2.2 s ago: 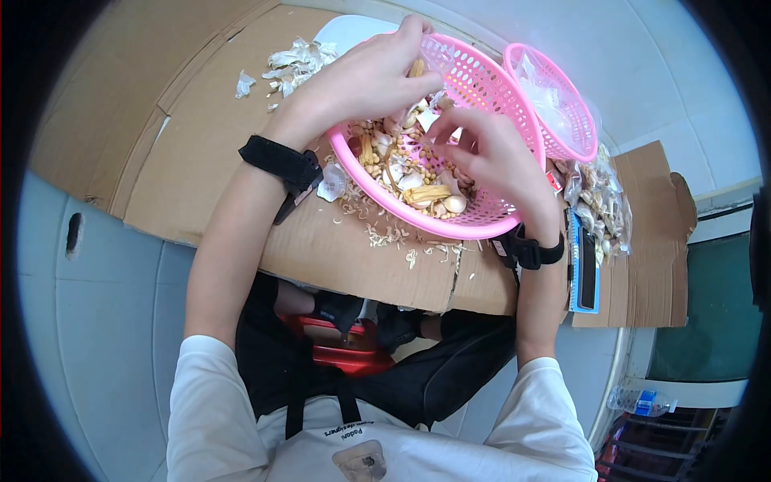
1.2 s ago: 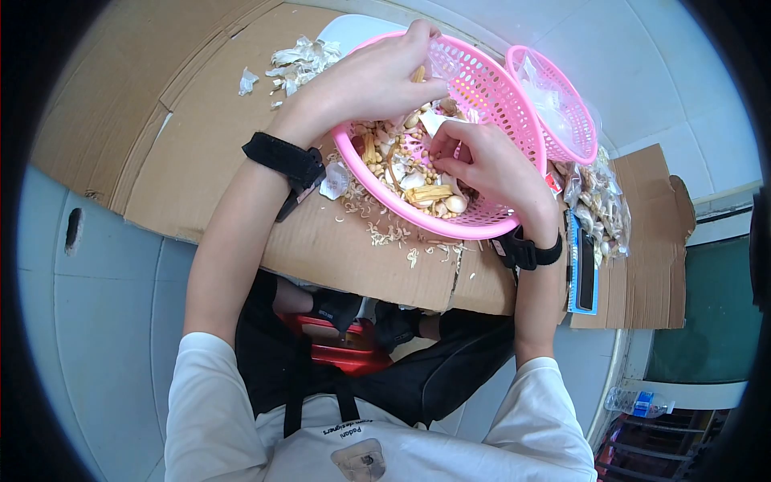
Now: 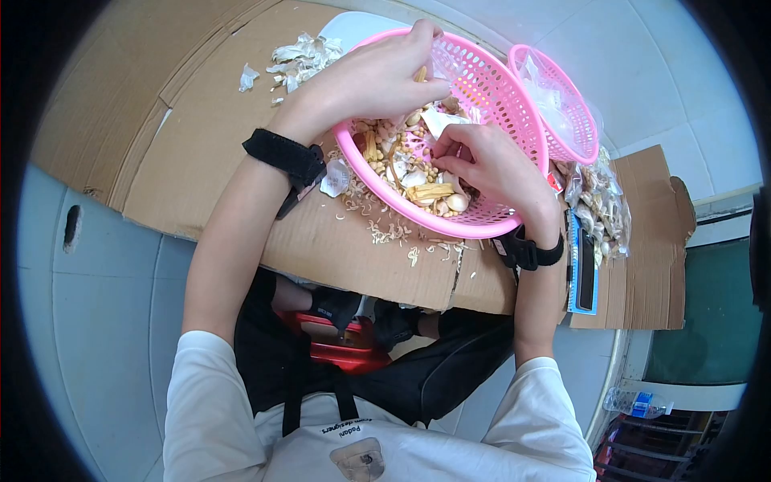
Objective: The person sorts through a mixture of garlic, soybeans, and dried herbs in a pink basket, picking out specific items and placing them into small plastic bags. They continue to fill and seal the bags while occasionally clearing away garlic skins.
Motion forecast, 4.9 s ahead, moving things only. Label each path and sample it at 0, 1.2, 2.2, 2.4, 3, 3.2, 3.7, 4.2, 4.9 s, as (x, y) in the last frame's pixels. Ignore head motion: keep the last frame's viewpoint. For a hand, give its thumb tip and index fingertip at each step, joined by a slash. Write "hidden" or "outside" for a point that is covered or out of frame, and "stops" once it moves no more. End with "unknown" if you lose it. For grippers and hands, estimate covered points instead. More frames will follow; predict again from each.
small clear plastic bag: hidden (436, 67) (436, 69) (437, 69) (436, 70) (436, 70) (446, 93) (451, 94) (463, 88)
right hand: (442, 160)/(443, 153) (446, 159)/(446, 154) (448, 150)/(441, 145) (449, 152)/(442, 141) (448, 151)/(440, 140) (449, 149)/(440, 141) (486, 92)/(483, 82) (481, 97)/(474, 90) (475, 111)/(484, 105)

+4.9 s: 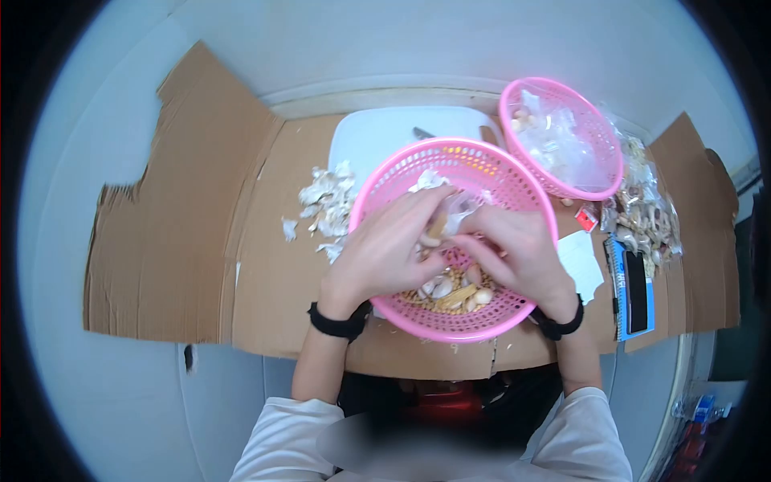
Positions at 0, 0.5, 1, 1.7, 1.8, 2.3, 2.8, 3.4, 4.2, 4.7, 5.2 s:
small clear plastic bag: (448, 218) (439, 209) (430, 201) (415, 188) (415, 192) (409, 185) (415, 193) (446, 243) (424, 228) (423, 226) (406, 211)
left hand: (437, 253)/(452, 186) (433, 249)/(446, 191) (425, 227)/(423, 168) (418, 200)/(404, 161) (424, 205)/(410, 165) (404, 206)/(410, 153) (430, 183)/(430, 167) (460, 258)/(450, 209) (450, 238)/(423, 191) (448, 238)/(420, 195) (421, 215)/(405, 177)
right hand: (460, 245)/(467, 234) (454, 248)/(466, 238) (485, 188)/(484, 186) (466, 234)/(448, 218) (462, 238)/(448, 219) (461, 249)/(445, 230) (447, 259)/(445, 242) (486, 243)/(479, 219) (459, 275)/(455, 263) (448, 300)/(444, 282) (451, 291)/(437, 275)

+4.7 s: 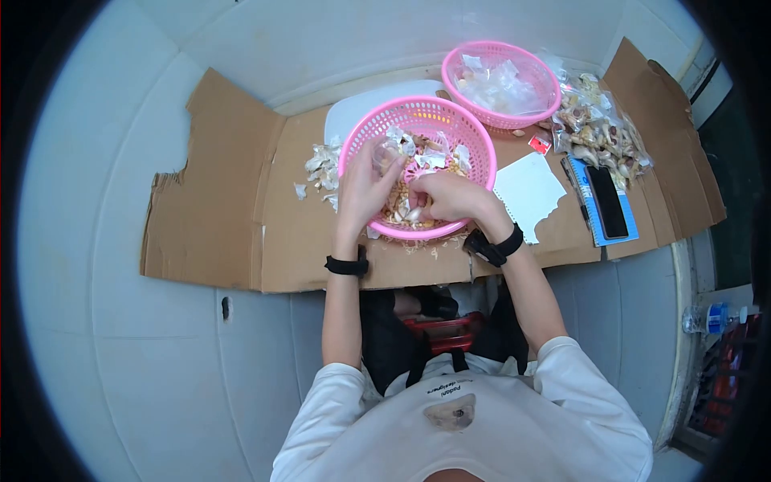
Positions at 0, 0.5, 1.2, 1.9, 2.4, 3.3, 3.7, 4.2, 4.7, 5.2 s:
small clear plastic bag: (387, 158) (371, 148) (372, 150) (374, 151) (374, 154) (367, 151) (392, 161) (406, 174) (405, 175) (387, 152)
left hand: (404, 161)/(383, 140) (381, 148)/(368, 128) (384, 153)/(369, 131) (387, 153)/(368, 132) (387, 153)/(369, 133) (382, 147)/(370, 134) (418, 168)/(398, 137) (420, 192)/(398, 164) (410, 193)/(401, 159) (399, 158)/(377, 145)
right hand: (422, 216)/(417, 204) (423, 209)/(411, 200) (417, 223)/(412, 213) (420, 191)/(420, 186) (425, 222)/(407, 220) (421, 155)/(424, 163) (433, 147)/(434, 144) (418, 171)/(422, 169) (413, 176)/(409, 175) (420, 172)/(424, 172)

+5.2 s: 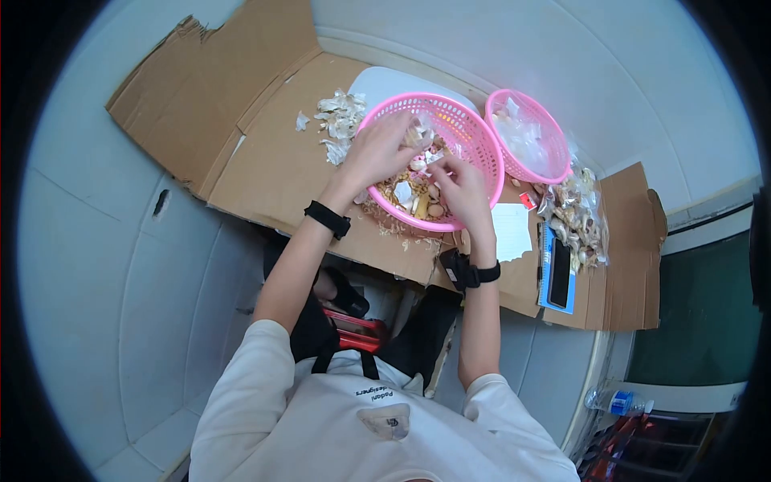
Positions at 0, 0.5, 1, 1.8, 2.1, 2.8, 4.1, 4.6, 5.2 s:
small clear plastic bag: (418, 134) (416, 132) (411, 133) (416, 135) (415, 134) (414, 131) (415, 141) (427, 155) (425, 156)
left hand: (427, 145)/(411, 123) (428, 141)/(414, 120) (429, 147)/(419, 125) (429, 141)/(423, 124) (429, 138)/(424, 120) (426, 138)/(414, 122) (433, 153)/(424, 134) (425, 167)/(418, 142) (426, 174)/(421, 145)
right hand: (436, 167)/(436, 169) (417, 191)/(410, 178) (423, 184)/(421, 176) (439, 165)/(450, 165) (442, 168)/(451, 169) (436, 170)/(448, 166) (425, 182)/(425, 173) (444, 157)/(448, 153) (447, 160)/(443, 152)

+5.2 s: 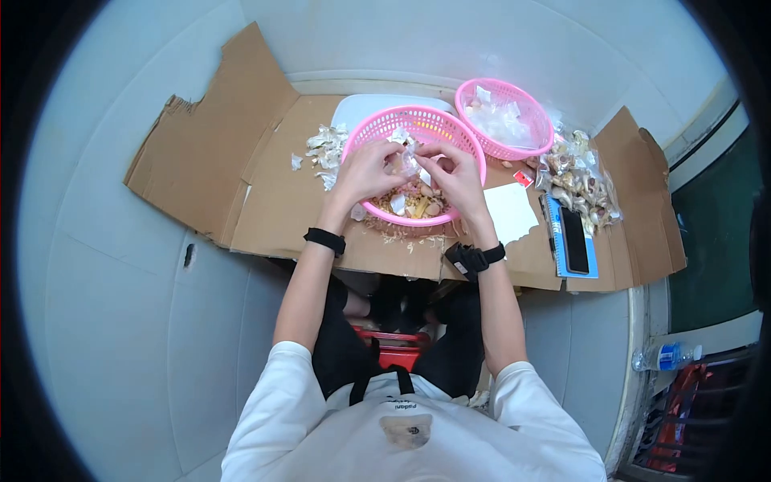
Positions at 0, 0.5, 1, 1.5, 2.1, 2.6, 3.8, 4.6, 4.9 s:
small clear plastic bag: (404, 163) (402, 153) (399, 156) (396, 158) (397, 158) (407, 164) (412, 170) (401, 143) (397, 134)
left hand: (411, 179)/(400, 154) (416, 170)/(407, 152) (412, 166)/(401, 151) (408, 168)/(397, 151) (412, 167)/(401, 151) (411, 187)/(410, 155) (411, 191)/(407, 164) (403, 157)/(393, 143) (404, 147)/(392, 138)
right hand: (422, 160)/(417, 154) (432, 153)/(430, 141) (418, 183)/(415, 180) (416, 203)/(414, 195) (420, 171)/(420, 166) (430, 154)/(432, 153) (428, 160)/(429, 154) (418, 197)/(409, 183) (420, 198)/(415, 192)

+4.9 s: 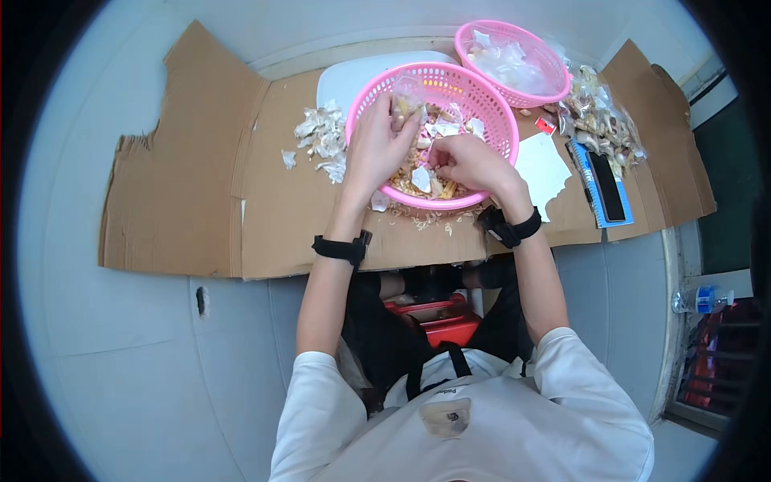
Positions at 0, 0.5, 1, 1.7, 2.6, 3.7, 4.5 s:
small clear plastic bag: (406, 101) (406, 108) (407, 110) (408, 108) (409, 118) (421, 129) (501, 125)
left hand: (420, 115)/(400, 107) (418, 118)/(398, 108) (419, 120)/(398, 114) (419, 124)/(400, 109) (419, 130)/(400, 101) (435, 139)/(422, 103) (386, 369)/(383, 376)
right hand: (446, 169)/(437, 163) (439, 164)/(433, 159) (441, 172)/(430, 159) (427, 175)/(428, 163) (430, 126)/(438, 123) (438, 114)/(445, 117) (497, 132)/(496, 129)

